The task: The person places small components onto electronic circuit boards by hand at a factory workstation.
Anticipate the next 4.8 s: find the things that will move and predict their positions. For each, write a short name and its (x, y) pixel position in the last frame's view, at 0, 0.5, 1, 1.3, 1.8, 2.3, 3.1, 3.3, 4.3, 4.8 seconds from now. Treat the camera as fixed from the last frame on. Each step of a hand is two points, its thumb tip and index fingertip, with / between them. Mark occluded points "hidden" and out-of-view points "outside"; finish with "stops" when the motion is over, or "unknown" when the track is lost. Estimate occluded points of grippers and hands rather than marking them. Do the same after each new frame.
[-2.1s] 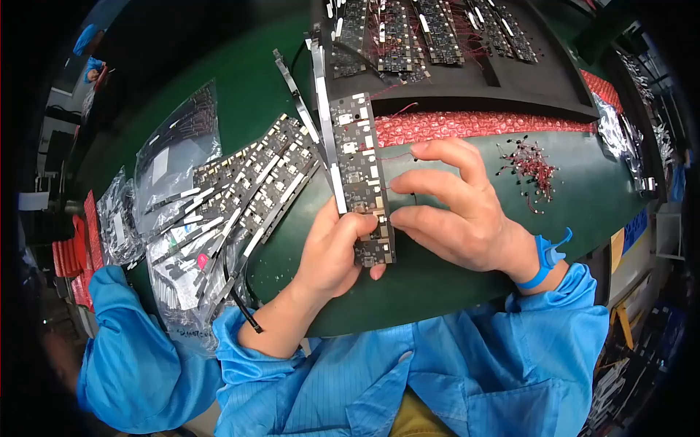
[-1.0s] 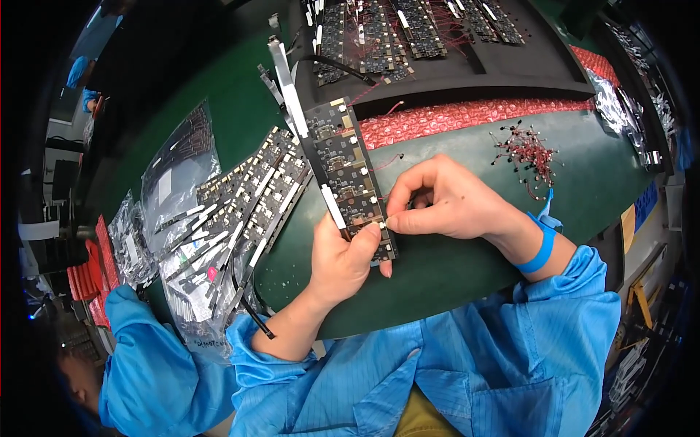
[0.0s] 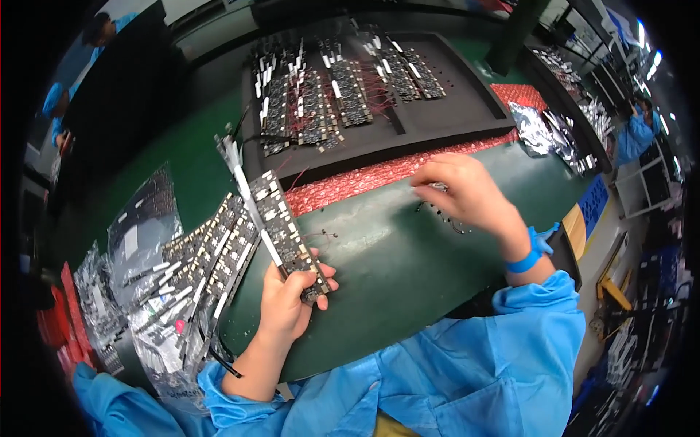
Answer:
black circuit board with ribbon cable: (288, 235) (290, 236) (278, 231) (274, 234) (278, 225) (274, 229) (278, 230) (279, 230) (273, 222) (270, 225)
small microphone with red wire: hidden (424, 197) (333, 217) (323, 237) (329, 257) (333, 264) (330, 269) (333, 268) (323, 267) (320, 265)
left hand: (308, 272)/(309, 251) (317, 274)/(316, 241) (310, 258)/(310, 235) (306, 261)/(307, 237) (316, 265)/(309, 241) (306, 273)/(302, 239) (307, 276)/(306, 249) (312, 273)/(308, 250) (317, 273)/(311, 252) (310, 267)/(299, 244)
right hand: (422, 191)/(420, 180) (424, 205)/(423, 197) (335, 219)/(336, 212) (327, 240)/(325, 231) (335, 262)/(330, 254) (337, 263)/(334, 258) (337, 267)/(335, 263) (334, 268)/(333, 262) (324, 269)/(327, 268) (321, 265)/(321, 261)

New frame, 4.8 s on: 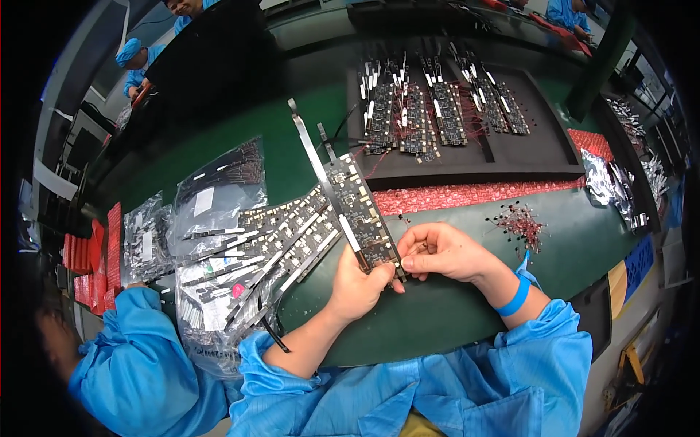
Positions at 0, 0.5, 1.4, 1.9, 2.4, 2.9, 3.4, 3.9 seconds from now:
black circuit board with ribbon cable: (363, 216) (360, 220) (554, 33) (514, 104) (513, 111) stops
black circuit board with ribbon cable: hidden hidden (376, 236) (376, 236) (376, 236) (376, 236) (379, 238) (397, 294)
left hand: (392, 262)/(385, 240) (393, 277)/(384, 239) (414, 298)/(413, 277) (415, 312)/(416, 287) (425, 318)/(422, 303) (390, 289)/(365, 269) (395, 302)/(361, 278) (373, 254)/(390, 229)
right hand: (404, 262)/(402, 259) (407, 270)/(402, 263) (577, 49)/(571, 49) (529, 118)/(528, 120) (534, 126)/(547, 114) (406, 248)/(414, 229) (395, 247)/(401, 236) (410, 309)/(411, 296)

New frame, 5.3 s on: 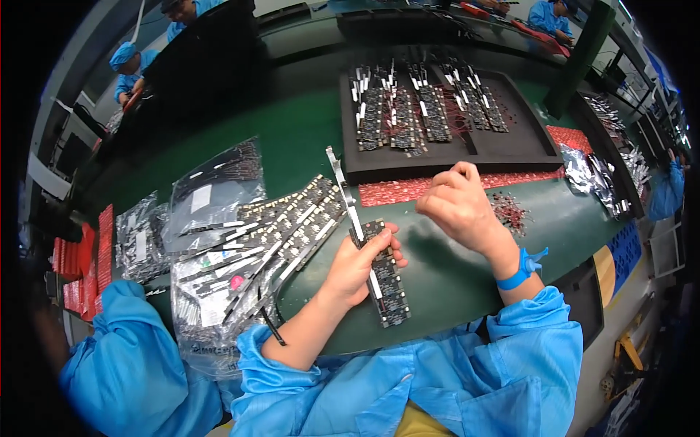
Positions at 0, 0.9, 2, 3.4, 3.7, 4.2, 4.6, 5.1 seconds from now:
black circuit board with ribbon cable: (382, 273) (380, 263) (393, 282) (363, 260) (369, 262) (376, 265) (377, 266) (383, 268)
small microphone with red wire: (419, 206) (395, 241) (401, 242) hidden hidden (388, 210) (393, 210) (403, 215)
left hand: (387, 230)/(394, 228) (387, 237)/(384, 227) (380, 240)/(388, 247) (354, 227)/(357, 211) (366, 228)/(368, 219) (386, 238)/(383, 230) (387, 244)/(385, 233) (381, 247)/(391, 244)
right hand: (429, 210)/(428, 206) (405, 241)/(405, 229) (413, 245)/(414, 237) (406, 239)/(405, 227) (406, 235)/(407, 230) (411, 244)/(412, 237) (405, 246)/(408, 237) (406, 249)/(411, 244)

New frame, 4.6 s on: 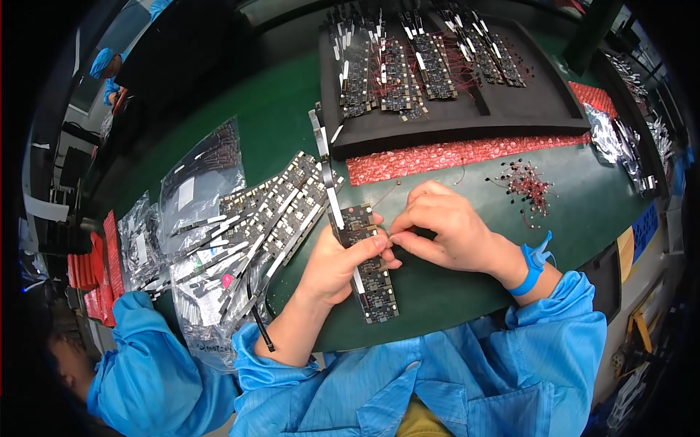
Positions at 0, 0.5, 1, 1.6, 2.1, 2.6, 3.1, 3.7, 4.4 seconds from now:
small microphone with red wire: (387, 192) (399, 198) (402, 200) (407, 205) (407, 209) hidden hidden hidden hidden
small microphone with dark wire: (390, 237) (392, 239) (393, 241) (392, 243) (391, 247) (402, 218) (400, 208) hidden hidden
small microphone with red wire: hidden hidden hidden hidden hidden hidden (453, 183) (397, 238) (399, 244)
left hand: (380, 235)/(380, 219) (373, 240)/(385, 234) (378, 240)/(385, 236) (379, 245)/(387, 223) (382, 245)/(392, 244) (366, 226)/(367, 219) (378, 225)/(385, 208) (390, 235)/(392, 216) (379, 246)/(388, 221)
right hand: (403, 236)/(405, 227) (403, 241)/(408, 236) (402, 243)/(408, 238) (402, 245)/(408, 240) (401, 249)/(404, 243) (459, 177)/(453, 161) (460, 183)/(461, 178) (415, 241)/(411, 230) (412, 244)/(413, 236)

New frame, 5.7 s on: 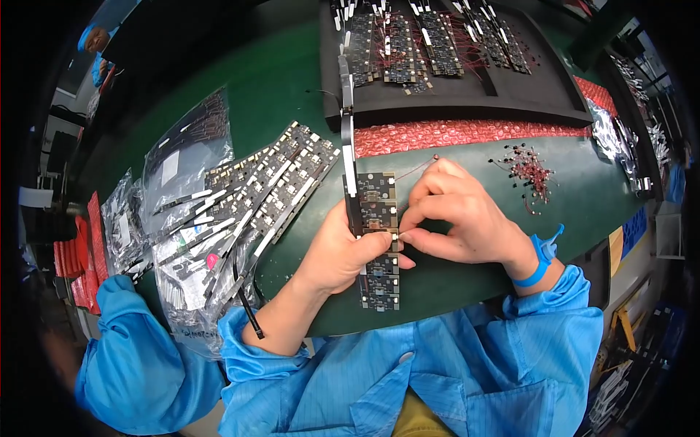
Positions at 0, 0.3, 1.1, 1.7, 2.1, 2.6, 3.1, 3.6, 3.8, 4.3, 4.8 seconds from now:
black circuit board with ribbon cable: (378, 241) (378, 240) (366, 212) (369, 209) (370, 209) (363, 209) (363, 210) (366, 214) stops
small microphone with red wire: hidden hidden (497, 160) (512, 125) (414, 155) (410, 190) (403, 211) (393, 228) (392, 230) stops
left hand: (396, 230)/(398, 203) (396, 230)/(401, 210) (376, 212)/(377, 182) (387, 212)/(385, 177) (386, 202)/(387, 175) (385, 204)/(384, 180) (377, 210)/(378, 178) (377, 228)/(376, 191) (377, 230)/(375, 193) (375, 229)/(375, 198) (381, 233)/(386, 199)
right hand: (415, 231)/(418, 226) (413, 228)/(414, 225) (502, 159)/(506, 141) (512, 121)/(511, 126) (417, 149)/(420, 150) (407, 179)/(407, 153) (416, 210)/(415, 203) (409, 228)/(413, 221) (407, 228)/(411, 222) (404, 227)/(404, 221) (405, 232)/(408, 226)

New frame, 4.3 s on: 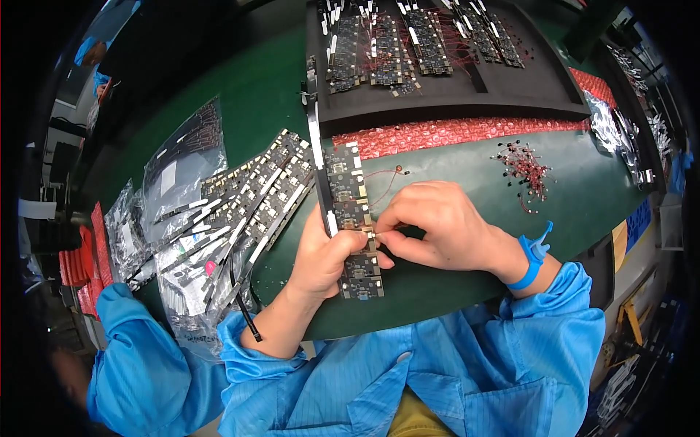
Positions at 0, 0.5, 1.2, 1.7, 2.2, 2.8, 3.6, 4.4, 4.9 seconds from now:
black circuit board with ribbon cable: (354, 221) (354, 225) (351, 210) (354, 204) (355, 202) (353, 200) (342, 194) stops
small microphone with red wire: (377, 235) (380, 240) (379, 209) hidden hidden hidden hidden hidden hidden
small microphone with red wire: hidden hidden hidden (496, 157) (535, 125) (394, 235) (386, 219) (380, 225) (379, 227)
left hand: (363, 235)/(363, 204) (369, 239)/(374, 204) (361, 210)/(369, 202) (364, 218)/(375, 189) (373, 227)/(380, 188) (381, 226)/(384, 191) (361, 229)/(371, 191) (358, 224)/(371, 214) (359, 223)/(369, 211)
right hand: (393, 232)/(391, 227) (393, 238)/(396, 231) (395, 205)/(394, 193) (500, 161)/(501, 147) (536, 111)/(533, 112) (400, 240)/(395, 208) (398, 224)/(405, 215) (394, 226)/(401, 220) (395, 225)/(398, 221)

